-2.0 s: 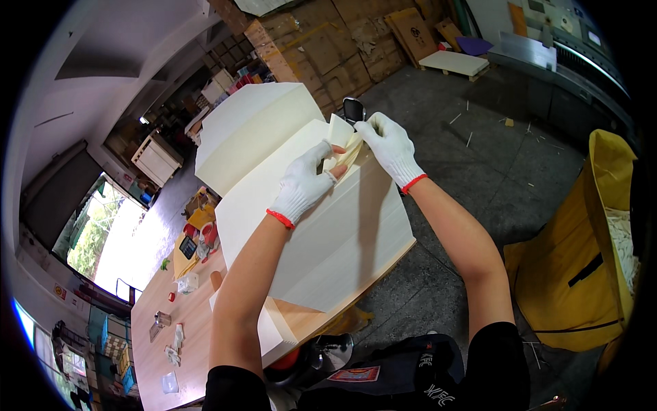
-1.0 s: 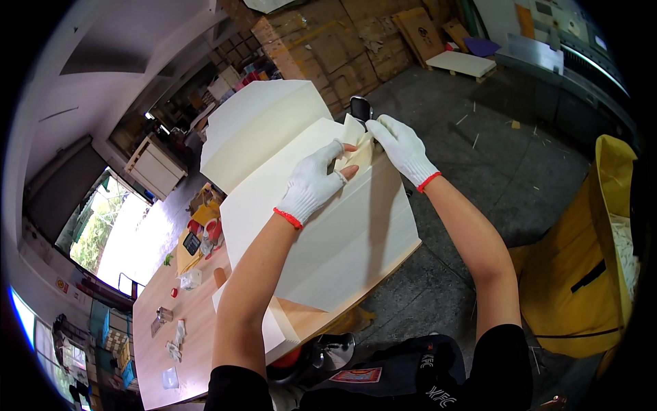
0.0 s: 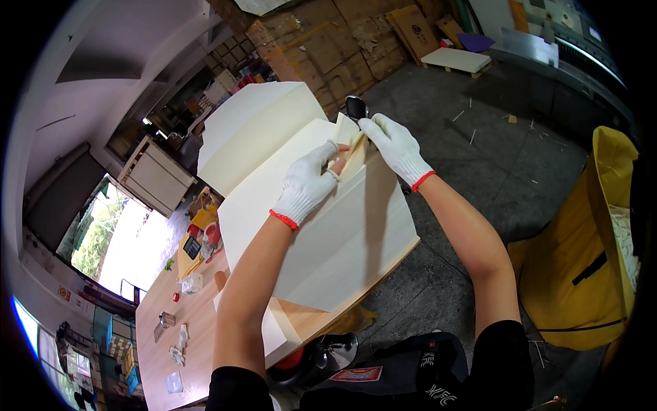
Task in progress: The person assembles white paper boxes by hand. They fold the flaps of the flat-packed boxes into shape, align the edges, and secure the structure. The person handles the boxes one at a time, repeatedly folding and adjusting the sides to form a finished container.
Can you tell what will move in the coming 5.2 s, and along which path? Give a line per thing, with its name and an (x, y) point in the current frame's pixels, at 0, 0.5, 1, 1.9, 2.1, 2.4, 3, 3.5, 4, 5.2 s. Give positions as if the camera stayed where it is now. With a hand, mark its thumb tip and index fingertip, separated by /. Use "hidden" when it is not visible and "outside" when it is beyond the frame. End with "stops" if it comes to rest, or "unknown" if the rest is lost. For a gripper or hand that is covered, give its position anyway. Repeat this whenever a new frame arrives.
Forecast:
bunch of white paper sheets: (279, 181) (279, 181) (280, 181) (268, 182) (249, 170) (171, 210) (169, 284) (216, 287) (255, 311) (253, 318)
left hand: (342, 165)/(342, 151) (347, 169)/(342, 153) (340, 164)/(343, 154) (314, 162)/(310, 150) (220, 140)/(218, 141) (122, 226)/(123, 214) (149, 307)/(149, 293) (189, 327)/(168, 319) (239, 357)/(237, 350) (252, 372)/(247, 368)
right hand: (363, 122)/(374, 138) (363, 123)/(373, 138) (363, 124)/(373, 139) (341, 144)/(347, 131) (273, 232)/(268, 195) (256, 286)/(242, 248) (240, 303)/(207, 275) (234, 290)/(228, 272) (273, 303)/(278, 287) (299, 337)/(287, 334)

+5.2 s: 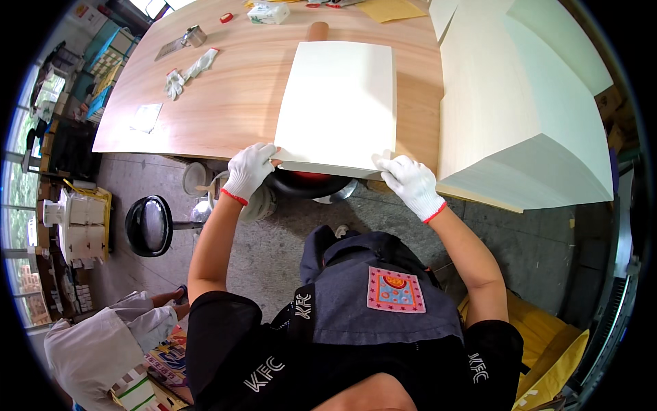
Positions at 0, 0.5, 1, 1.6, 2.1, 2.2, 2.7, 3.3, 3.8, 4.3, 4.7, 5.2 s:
bunch of white paper sheets: (339, 103) (343, 102) (341, 102) (493, 198) stops
bunch of white paper sheets: (565, 103) (565, 103) (565, 103) (565, 103) (565, 103) (565, 103) (555, 83) (559, 84) (558, 84) (555, 82) (558, 85) (559, 87)
left hand: (279, 163)/(274, 153) (278, 159)/(268, 159) (277, 163)/(274, 156) (278, 143)/(275, 130) (582, 130)/(591, 127) (587, 135)/(592, 131) (598, 151)/(598, 152) (604, 160)/(605, 148) (597, 164)/(599, 152) (595, 166)/(597, 151) (598, 165)/(599, 153) (601, 163)/(602, 155)
right hand: (385, 174)/(377, 159) (385, 174)/(378, 163) (384, 175)/(379, 166) (404, 197)/(405, 173) (607, 179)/(603, 187) (605, 176)/(604, 186) (619, 165)/(603, 165) stops

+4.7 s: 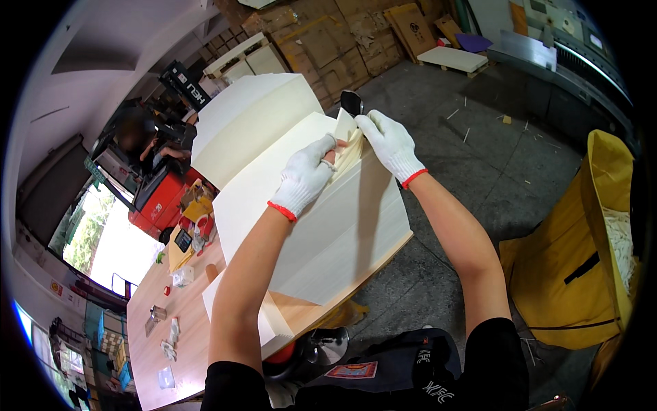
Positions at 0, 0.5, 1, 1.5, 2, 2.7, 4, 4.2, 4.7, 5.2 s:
bunch of white paper sheets: (275, 175) (275, 175) (274, 176) (275, 177) (274, 176) (273, 176) (274, 177) (273, 177) (279, 178) (207, 181)
left hand: (340, 160)/(338, 147) (337, 156)/(338, 145) (341, 160)/(338, 145) (330, 153)/(341, 146) (343, 160)/(340, 146) (344, 163)/(339, 147) (346, 164)/(342, 149) (347, 165)/(341, 148) (332, 174)/(344, 144) (153, 152)/(157, 148)
right hand: (359, 117)/(371, 134) (358, 116)/(370, 134) (366, 112)/(367, 132) (358, 129)/(371, 128) (362, 116)/(370, 135) (361, 116)/(374, 135) (362, 118)/(373, 135) (362, 118)/(374, 135) (376, 114)/(383, 128) (250, 267)/(245, 229)

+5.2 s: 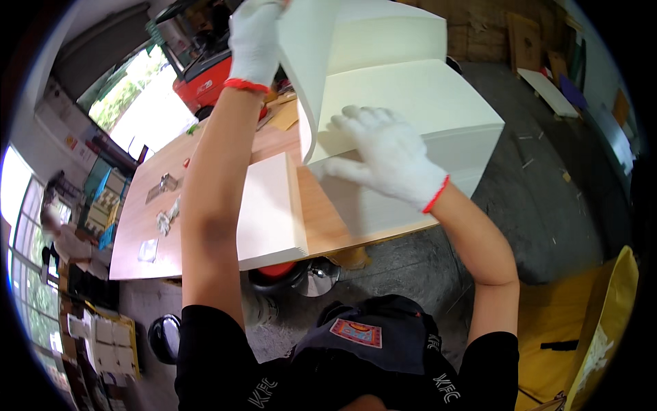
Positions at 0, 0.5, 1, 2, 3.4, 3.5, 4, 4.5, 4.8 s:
bunch of white paper sheets: (308, 62) (221, 109) (176, 157) (258, 209) (259, 211) (259, 210) (259, 208) (256, 203) (256, 203)
left hand: (278, 1)/(280, 1) (174, 135)/(175, 120) (184, 172)/(184, 152) (240, 260)/(234, 252) (238, 266)/(235, 260) (238, 266)/(235, 261) (236, 268)/(236, 262) (299, 286)/(315, 277) outside
right hand: (334, 162)/(346, 121) (314, 178)/(320, 136) (265, 180)/(235, 158) (297, 215)/(307, 195) (312, 248)/(297, 235) (312, 248)/(298, 235) (312, 253)/(295, 238) (343, 259)/(336, 238) (396, 247)/(392, 229)

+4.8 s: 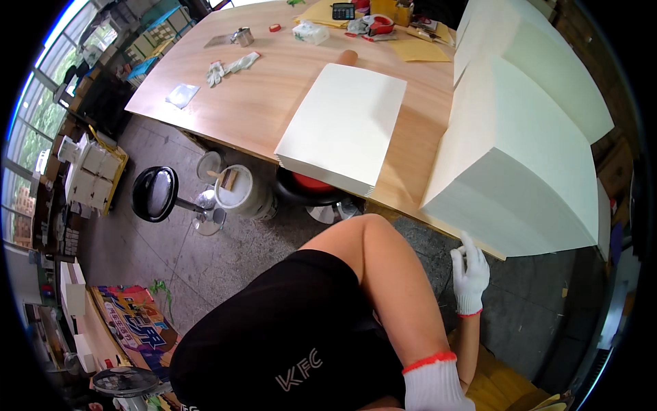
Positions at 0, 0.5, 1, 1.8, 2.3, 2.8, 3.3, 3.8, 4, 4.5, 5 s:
bunch of white paper sheets: (541, 134) (541, 134) (541, 134) (551, 133) stops
left hand: outside outside outside (576, 187)/(581, 193) (581, 206)/(586, 194) (584, 196)/(592, 193) (580, 211)/(586, 196) stops
right hand: (455, 251)/(464, 234) (514, 274)/(521, 262) (578, 268)/(581, 254) (605, 204)/(596, 212) (608, 214)/(593, 212) stops

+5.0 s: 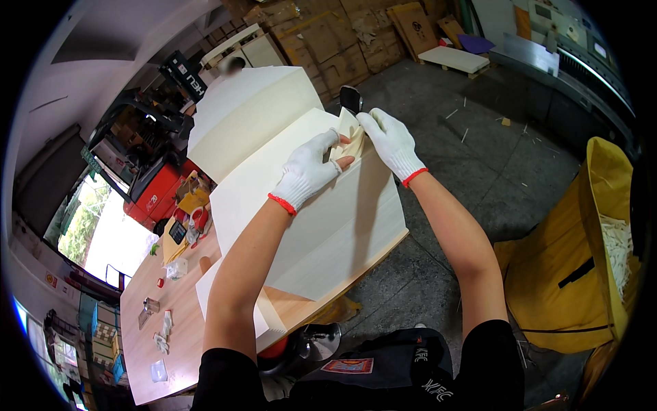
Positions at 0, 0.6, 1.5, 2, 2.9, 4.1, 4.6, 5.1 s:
bunch of white paper sheets: (275, 171) (275, 171) (275, 171) (273, 171) (273, 170) (275, 164) (158, 166) (164, 235)
left hand: (346, 157)/(343, 145) (339, 151)/(343, 140) (347, 160)/(342, 145) (340, 152)/(344, 140) (348, 162)/(344, 143) (324, 165)/(328, 141) (121, 174)/(118, 165) (127, 278)/(130, 265)
right hand: (362, 115)/(372, 131) (361, 115)/(373, 131) (362, 116)/(372, 131) (369, 114)/(380, 130) (363, 115)/(376, 134) (377, 115)/(387, 114) (238, 271)/(234, 229) (250, 275)/(227, 235)

